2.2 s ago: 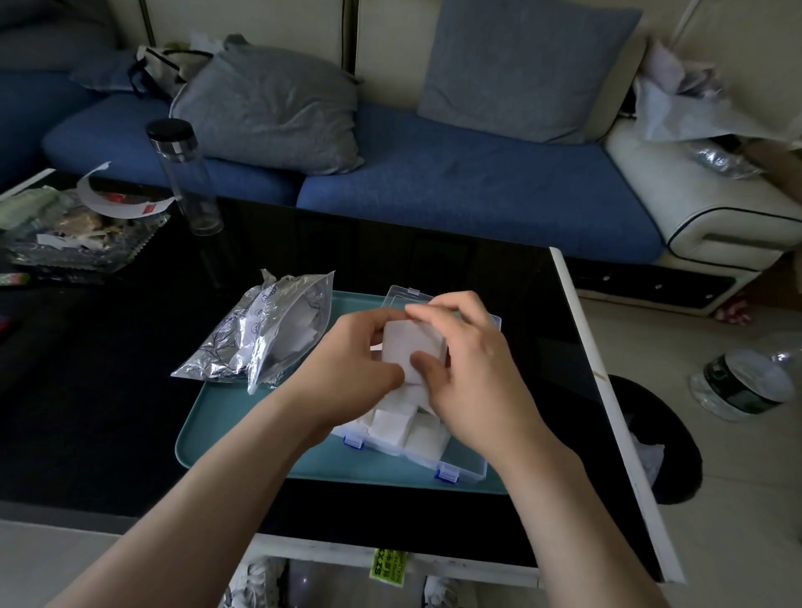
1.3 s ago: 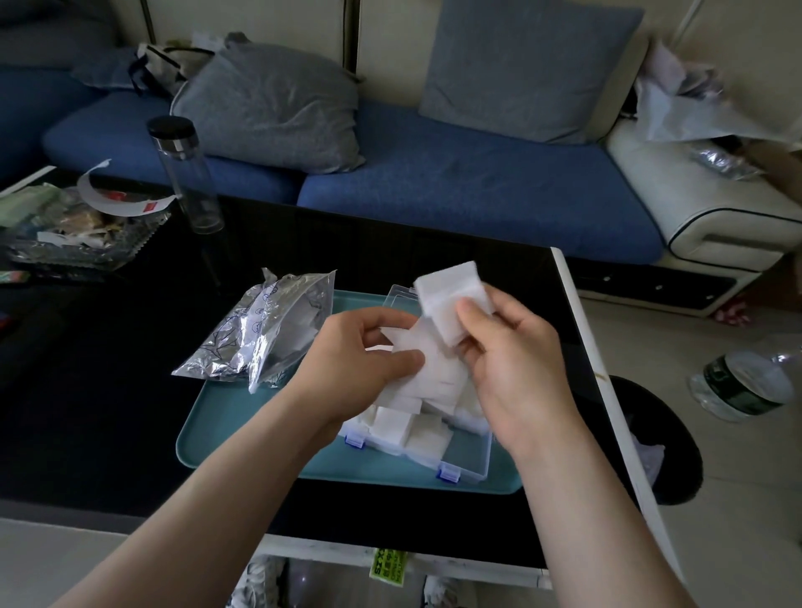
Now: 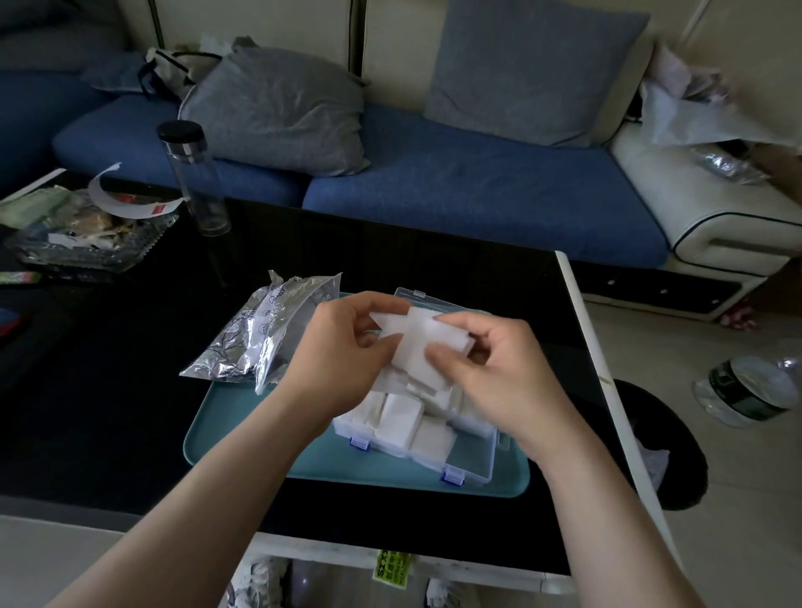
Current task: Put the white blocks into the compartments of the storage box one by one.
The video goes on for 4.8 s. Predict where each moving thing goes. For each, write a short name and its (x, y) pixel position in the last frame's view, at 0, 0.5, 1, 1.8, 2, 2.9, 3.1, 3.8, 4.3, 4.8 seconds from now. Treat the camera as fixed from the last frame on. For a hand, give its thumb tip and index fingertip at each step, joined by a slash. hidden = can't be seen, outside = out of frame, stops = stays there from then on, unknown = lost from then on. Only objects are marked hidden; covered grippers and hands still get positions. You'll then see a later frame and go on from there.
small stack of white square pads: (432, 342) (422, 357) (424, 353) (455, 322) (446, 326) (419, 380) (419, 380) (436, 369) (436, 365) (425, 355)
bunch of white square pads: (392, 332) (384, 363) (378, 367) (387, 325) (389, 333) (396, 337) (396, 340) (402, 348) (393, 323) (385, 323)
left hand: (395, 339)/(409, 311) (404, 313)/(411, 320) (398, 331)/(399, 320) (373, 343)/(393, 324) (380, 336)/(405, 327) (402, 417)/(409, 373) (405, 416)/(409, 370) (415, 371)/(404, 391) (395, 354)/(412, 368) (409, 348)/(398, 377)
right hand: (431, 349)/(426, 322) (417, 361)/(414, 333) (417, 346)/(409, 325) (456, 313)/(460, 300) (440, 321)/(452, 304) (416, 407)/(400, 344) (410, 416)/(420, 361) (421, 393)/(447, 379) (420, 385)/(443, 388) (412, 378)/(413, 332)

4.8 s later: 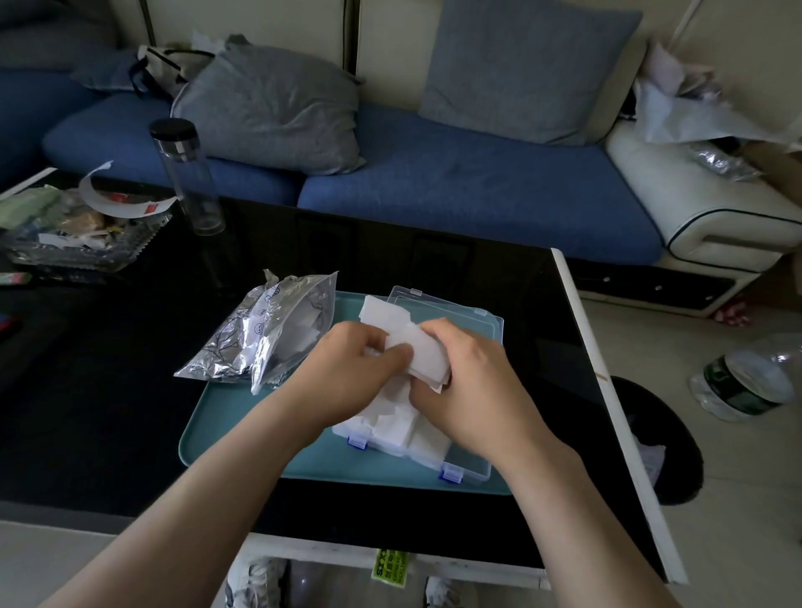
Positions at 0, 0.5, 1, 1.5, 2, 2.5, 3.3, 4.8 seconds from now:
clear plastic storage box: (421, 401) (421, 401) (421, 401) (421, 401) (427, 389) (422, 388) (419, 380) (422, 391)
small stack of white square pads: (422, 353) (414, 355) (452, 355) (435, 432) (420, 441) (426, 437) hidden hidden
bunch of white square pads: (382, 321) (383, 320) (364, 308) (346, 300) (335, 324) (329, 323) (331, 304) (346, 311)
left hand: (406, 346)/(395, 376) (395, 347)/(382, 375) (373, 347)/(377, 320) (336, 397)/(348, 358) (345, 400)/(341, 372) (311, 356)/(323, 319) (317, 337)/(329, 300) (336, 317)/(341, 287)
right hand: (410, 377)/(411, 330) (393, 377)/(420, 333) (468, 351)/(462, 335) (446, 413)/(434, 403) (438, 424)/(425, 423) (459, 463)/(431, 448) (369, 373)/(383, 366) (384, 348)/(379, 356)

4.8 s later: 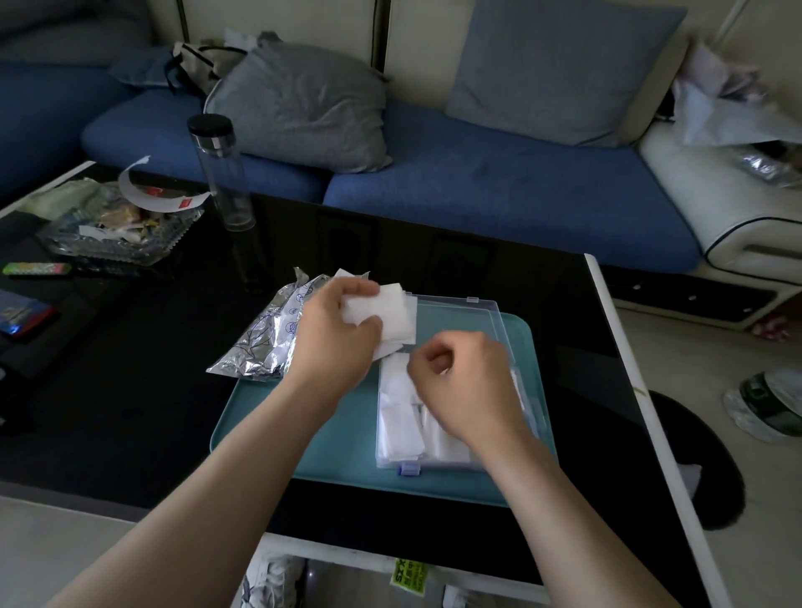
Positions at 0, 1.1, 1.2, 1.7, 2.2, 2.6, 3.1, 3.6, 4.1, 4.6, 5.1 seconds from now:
bunch of white square pads: (381, 313) (440, 350) (436, 347) (448, 337) (477, 332) (478, 340) (452, 345) (433, 339) (470, 346) (482, 346) (475, 343)
left hand: (370, 319)/(377, 289) (449, 354)/(441, 365) (444, 349)/(434, 360) (446, 339)/(444, 345) (477, 384)/(485, 360) (491, 351)/(491, 345) (445, 342)/(445, 334) (434, 335)/(430, 325) (453, 343)/(471, 335) (424, 333)/(443, 339) (427, 335)/(466, 340)
right hand: (419, 354)/(415, 362) (548, 351)/(543, 349) (555, 353)/(543, 351) (480, 367)/(476, 373) (501, 343)/(496, 345) (497, 341)/(500, 340) (492, 356)/(470, 373) (532, 352)/(525, 351) (487, 343)/(486, 338) (517, 344)/(509, 345) (486, 344)/(507, 330)

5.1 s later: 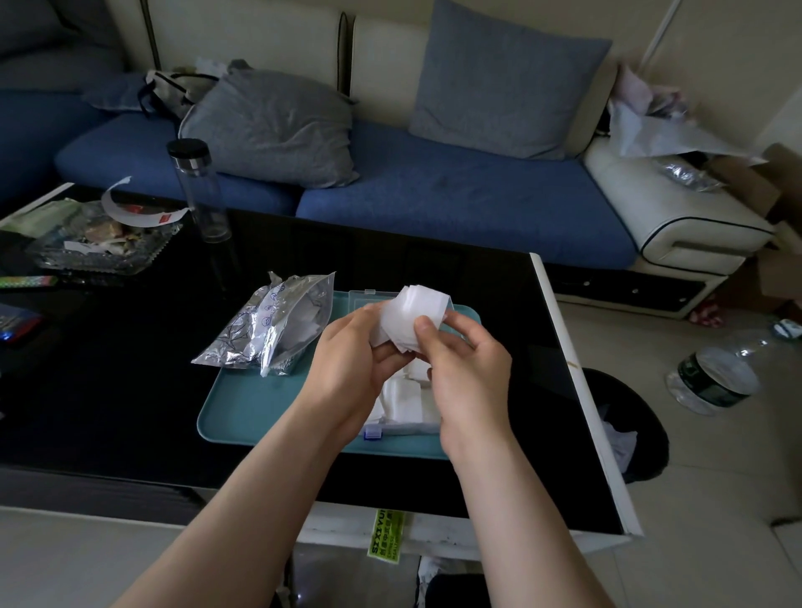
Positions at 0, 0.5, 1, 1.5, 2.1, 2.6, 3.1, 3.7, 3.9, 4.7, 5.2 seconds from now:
bunch of white square pads: (414, 316) (412, 326) (402, 344) (397, 351) (406, 354) (406, 340) (396, 347) (398, 351) (397, 351) (378, 352) (373, 340)
left hand: (376, 311)/(408, 315) (395, 329)/(415, 324) (376, 323)/(405, 348) (397, 317)/(433, 351) (402, 311)/(451, 338) (406, 323)/(434, 358) (397, 315)/(432, 352) (404, 320)/(440, 354) (400, 325)/(434, 351) (381, 310)/(415, 335) (365, 307)/(378, 311)
right hand: (421, 315)/(437, 304) (376, 365)/(431, 281) (380, 369)/(412, 301) (367, 377)/(394, 319) (403, 364)/(410, 299) (383, 365)/(418, 292) (414, 334)/(415, 308) (417, 331)/(416, 299) (377, 391)/(398, 297) (358, 378)/(380, 339) (377, 354)/(380, 347)

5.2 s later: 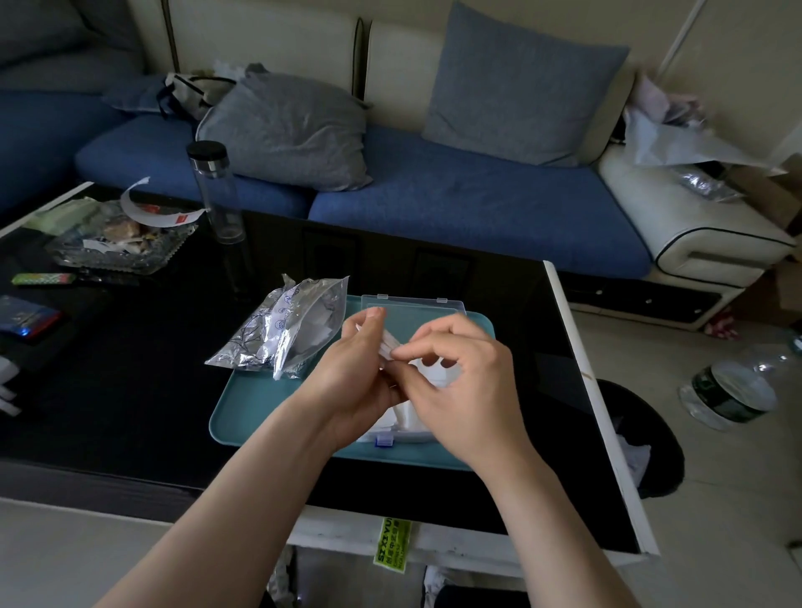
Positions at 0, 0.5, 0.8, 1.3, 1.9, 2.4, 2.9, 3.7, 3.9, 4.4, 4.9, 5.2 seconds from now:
bunch of white square pads: (390, 347) (387, 355) (386, 353) (400, 369) (432, 355) (450, 407) (428, 401) (443, 410) (440, 410) (440, 409) (435, 410) (432, 411)
left hand: (381, 313)/(394, 318) (375, 314)/(399, 334) (376, 310)/(404, 333) (429, 372)/(438, 368) (449, 337)/(463, 314) (367, 390)/(352, 379) (378, 417)/(353, 390) (408, 430)/(413, 399) (405, 427)/(412, 398) (407, 425)/(413, 396) stops
right hand: (393, 362)/(397, 354) (444, 322)/(445, 321) (392, 371)/(394, 363) (386, 407)/(396, 322) (428, 368)/(428, 342) (455, 409)/(460, 399) (441, 402)/(439, 408) (458, 403)/(459, 390) (449, 404)/(458, 393) (438, 413)/(448, 399) (442, 418)/(433, 417) (453, 430)/(431, 415)

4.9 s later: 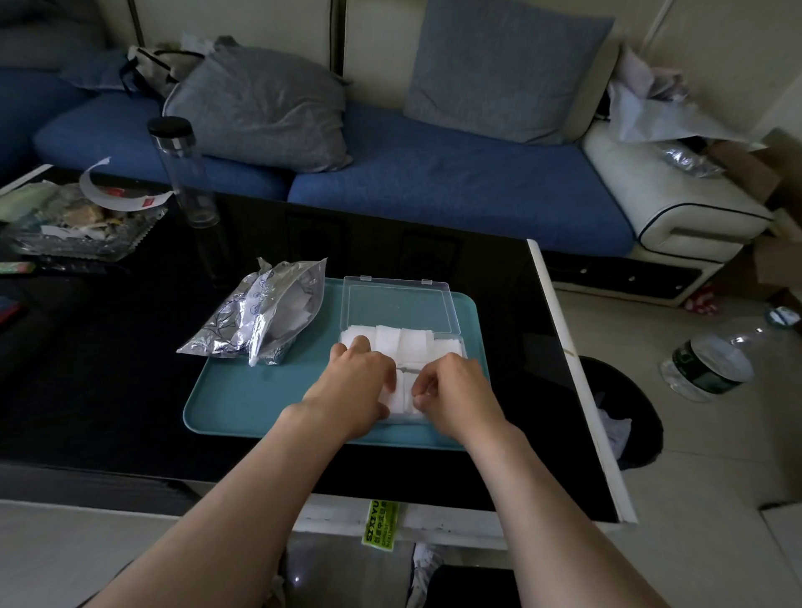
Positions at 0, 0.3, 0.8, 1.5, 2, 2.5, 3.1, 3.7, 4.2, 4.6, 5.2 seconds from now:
silver foil bag: (263, 311) (263, 311) (265, 303) (280, 313) (275, 322) (273, 321) (264, 288) (264, 302) stops
handful of white square pads: hidden hidden hidden (290, 316) (278, 328) (274, 329) (334, 274) (396, 280) (382, 254) (378, 251) (373, 248)
left hand: (388, 407)/(395, 379) (392, 407)/(396, 381) (301, 317)/(280, 278) (240, 285)/(242, 297) (242, 295)/(237, 306) (242, 310)/(238, 314) (277, 279)/(258, 266) (391, 261)/(414, 273) (385, 248)/(375, 233) (376, 242)/(367, 227) (375, 243)/(374, 226)
right hand: (424, 399)/(414, 398) (435, 410)/(413, 397) (384, 333)/(366, 326) (324, 323)/(318, 324) (280, 332)/(279, 302) (291, 331)/(282, 335) (330, 271)/(337, 255) (403, 257)/(419, 262) (421, 249)/(431, 241) (431, 246)/(434, 237) (410, 253)/(418, 240)

